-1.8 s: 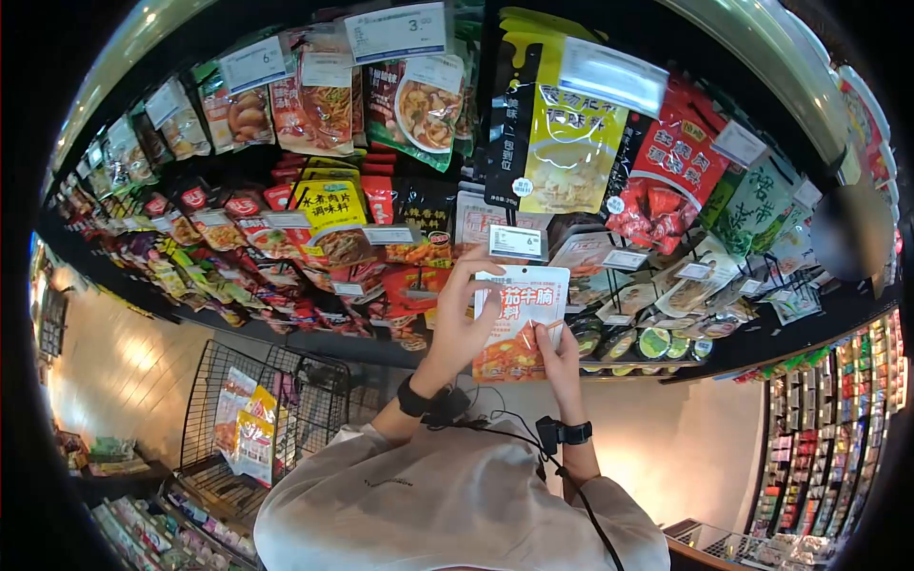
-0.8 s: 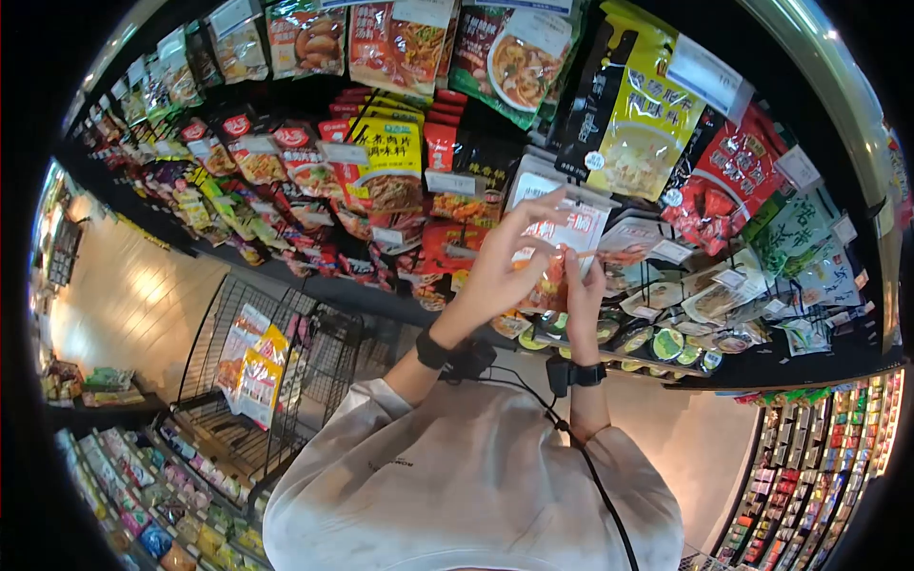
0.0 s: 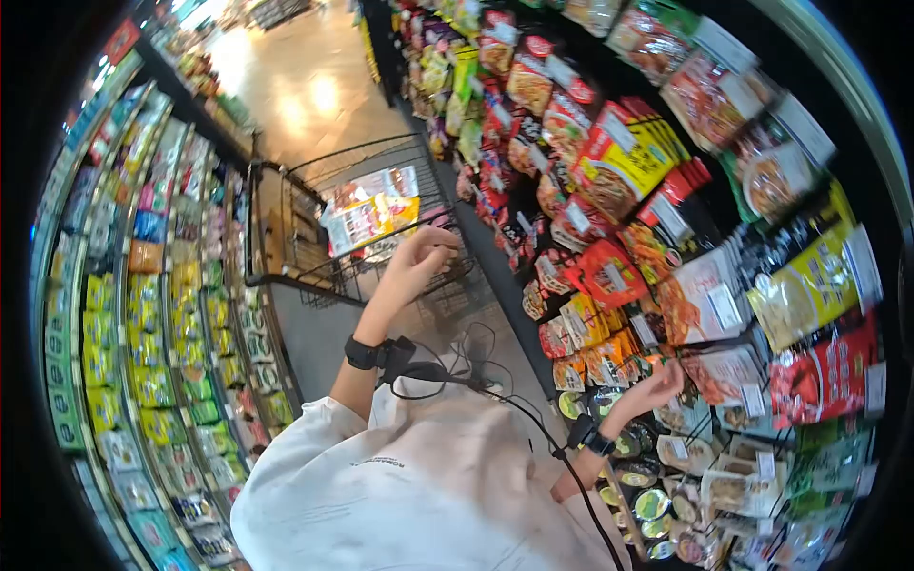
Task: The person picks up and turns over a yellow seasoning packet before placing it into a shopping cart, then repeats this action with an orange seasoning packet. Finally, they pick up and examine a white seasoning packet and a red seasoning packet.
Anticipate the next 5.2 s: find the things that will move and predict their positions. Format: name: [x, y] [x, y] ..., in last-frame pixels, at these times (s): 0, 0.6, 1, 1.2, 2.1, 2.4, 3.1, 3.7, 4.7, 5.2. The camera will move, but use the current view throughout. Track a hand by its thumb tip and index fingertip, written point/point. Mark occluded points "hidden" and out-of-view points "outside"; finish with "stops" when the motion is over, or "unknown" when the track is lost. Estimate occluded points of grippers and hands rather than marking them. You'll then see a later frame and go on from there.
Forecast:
white tomato beef seasoning packet: [383, 187] [383, 187] [383, 187] [374, 195] [356, 179] [367, 211] [579, 387] [639, 444] [681, 341] [685, 346]
left hand: [446, 250]/[455, 241] [250, 220]/[248, 214] [243, 209]/[240, 205] [242, 232]/[240, 230] [272, 191]/[272, 183] [322, 201]/[325, 173] [573, 389]/[586, 376] [696, 397]/[708, 383] [718, 309]/[732, 299] [725, 320]/[735, 315]
right hand: [666, 365]/[673, 361] [425, 190]/[422, 189] [358, 124]/[355, 125] [379, 163]/[381, 165] [353, 154]/[353, 150] [355, 187]/[353, 181] [579, 426]/[590, 412] [643, 476]/[648, 467] [685, 355]/[687, 350] [686, 363]/[689, 352]

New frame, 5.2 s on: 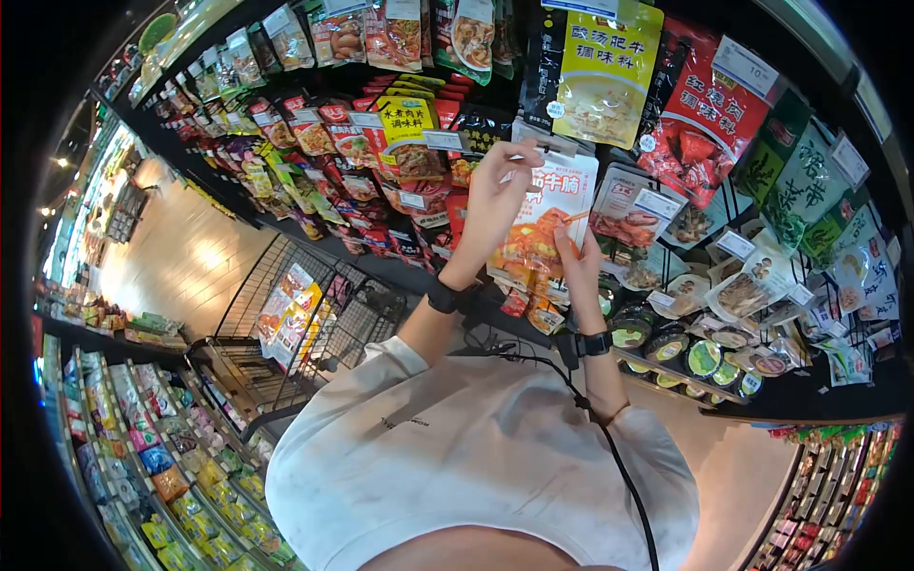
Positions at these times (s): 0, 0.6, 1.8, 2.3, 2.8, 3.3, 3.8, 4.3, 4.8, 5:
white tomato beef seasoning packet: [546, 218] [548, 214] [547, 167] [512, 172] [507, 170] [544, 161] [520, 168] stops
left hand: [528, 170]/[535, 157] [531, 167]/[538, 155] [385, 218]/[397, 206] [249, 274]/[256, 264] [240, 308]/[246, 301] [243, 320]/[244, 312] [251, 365]/[255, 357] [201, 415]/[202, 420] [202, 451]/[206, 460] [197, 452]/[203, 459]
right hand: [560, 230]/[561, 219] [557, 225]/[557, 215] [560, 178]/[572, 180] [510, 182]/[556, 165] [508, 146]/[546, 132] [540, 148]/[569, 132] [491, 210]/[496, 196] [308, 277]/[304, 270] [204, 303]/[204, 302] [203, 295]/[204, 296]

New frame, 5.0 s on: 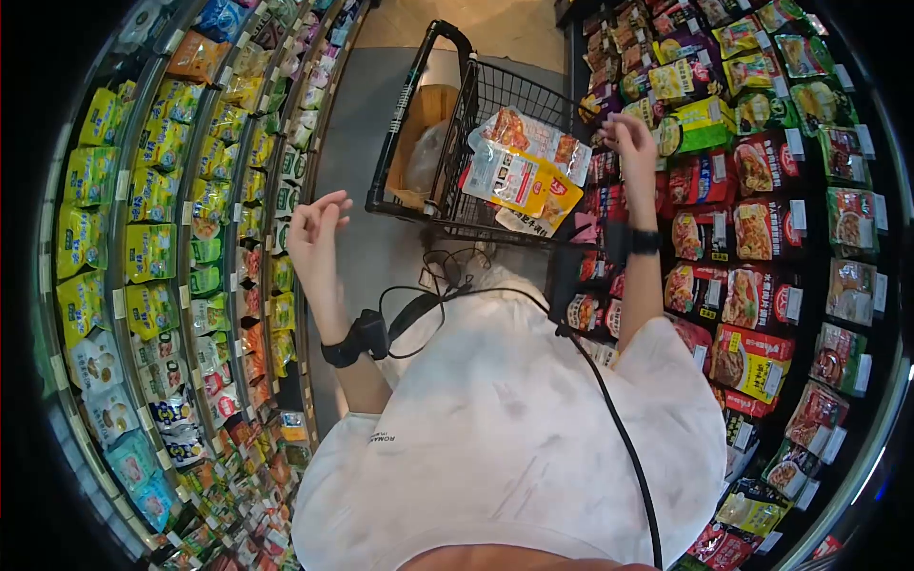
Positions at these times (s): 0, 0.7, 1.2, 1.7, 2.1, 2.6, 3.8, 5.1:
yellow seasoning packet: [507, 177] [504, 174] [497, 189] [525, 185] [557, 218] [574, 326] [592, 384] [601, 384]
left hand: [332, 202]/[328, 224] [402, 151]/[396, 165] [377, 174]/[365, 189] [341, 209]/[331, 227] [447, 250]/[441, 217] [560, 344]/[578, 320] [587, 408]/[596, 383] [593, 372]/[593, 369]
right hand: [617, 126]/[610, 120] [521, 169]/[530, 143] [513, 182]/[524, 166] [537, 175]/[544, 149] [580, 213]/[589, 200] [617, 339]/[603, 321] [604, 415]/[607, 400] [598, 395]/[596, 392]

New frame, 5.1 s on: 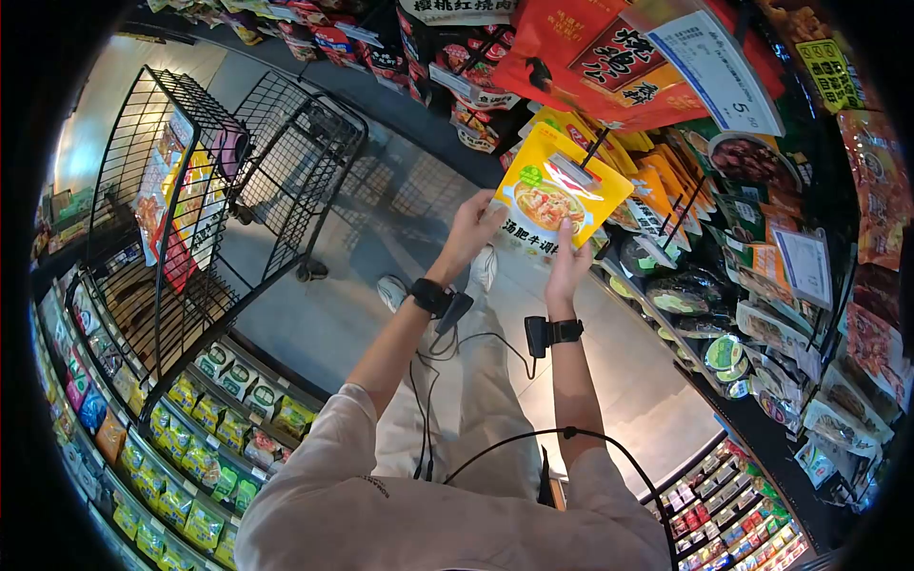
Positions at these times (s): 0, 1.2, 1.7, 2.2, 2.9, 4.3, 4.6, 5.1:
yellow seasoning packet: [558, 197] [568, 151] stops
red and black seasoning packet: [177, 257] [177, 257] [177, 257] [177, 257] [177, 257] hidden hidden outside
left hand: [505, 210]/[507, 202] [296, 355]/[284, 306] [141, 555]/[140, 553] [131, 529]/[131, 527] [83, 459]/[87, 459] unknown
right hand: [567, 224]/[565, 217] [582, 211]/[589, 208] [308, 323]/[302, 314] [87, 389]/[89, 381] [162, 239]/[162, 223] unknown

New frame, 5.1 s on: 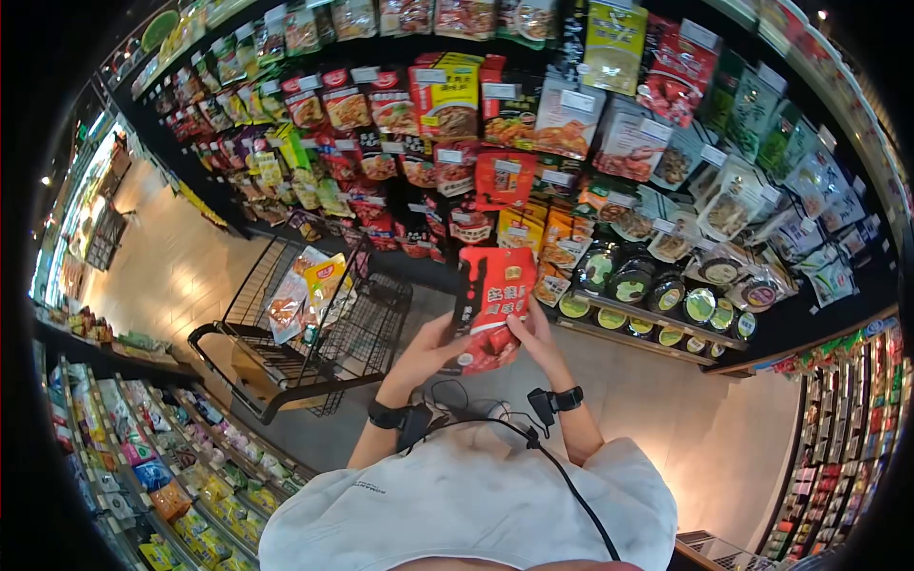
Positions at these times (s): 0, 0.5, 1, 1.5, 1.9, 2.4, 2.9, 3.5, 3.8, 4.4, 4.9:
red and black seasoning packet: [493, 308] [587, 285] [629, 226] [664, 154] [701, 124] [710, 88] [701, 72] [684, 80] [673, 62] [673, 69] [673, 76]
left hand: [471, 337]/[477, 313] [579, 278]/[581, 275] [610, 207]/[612, 213] [664, 122]/[660, 122] [698, 82]/[675, 61] [713, 52]/[704, 21] [711, 58]/[710, 30] [704, 68]/[706, 40] [692, 73]/[703, 47] [603, 55]/[629, 32] [580, 200]/[587, 180]
right hand: [511, 317]/[514, 288] [637, 270]/[633, 265] [685, 203]/[672, 201] [713, 141]/[711, 130] [721, 125]/[727, 106] [719, 85]/[727, 64] [709, 67]/[718, 48] [705, 66]/[724, 47] [687, 65]/[705, 47] [653, 65]/[658, 44] [661, 142]/[656, 136]

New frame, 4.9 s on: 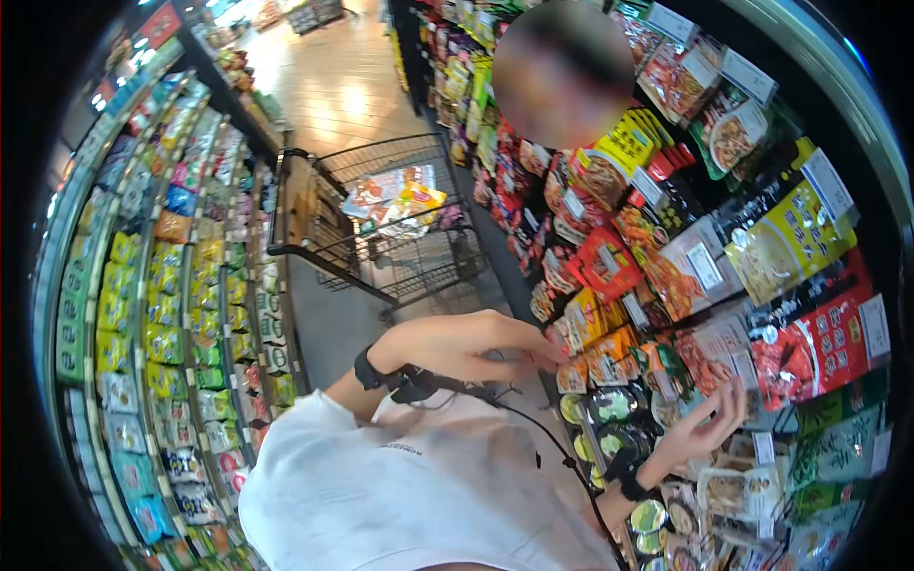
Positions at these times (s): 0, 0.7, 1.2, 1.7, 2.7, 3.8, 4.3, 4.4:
white tomato beef seasoning packet: [371, 194] [371, 194] [371, 194] [371, 195] [381, 157] [438, 302] [532, 367] [552, 375]
left hand: [527, 371]/[564, 361] [267, 280]/[270, 263] [214, 260]/[213, 249] [205, 241]/[205, 237] [234, 174]/[240, 170] [378, 291]/[399, 280] [522, 343]/[538, 343] [550, 345]/[565, 345]
right hand: [721, 395]/[726, 382] [437, 232]/[432, 230] [301, 157]/[301, 161] [357, 185]/[362, 188] [371, 143]/[375, 139] [425, 422]/[435, 415] [535, 476]/[564, 464] [550, 447]/[578, 433]

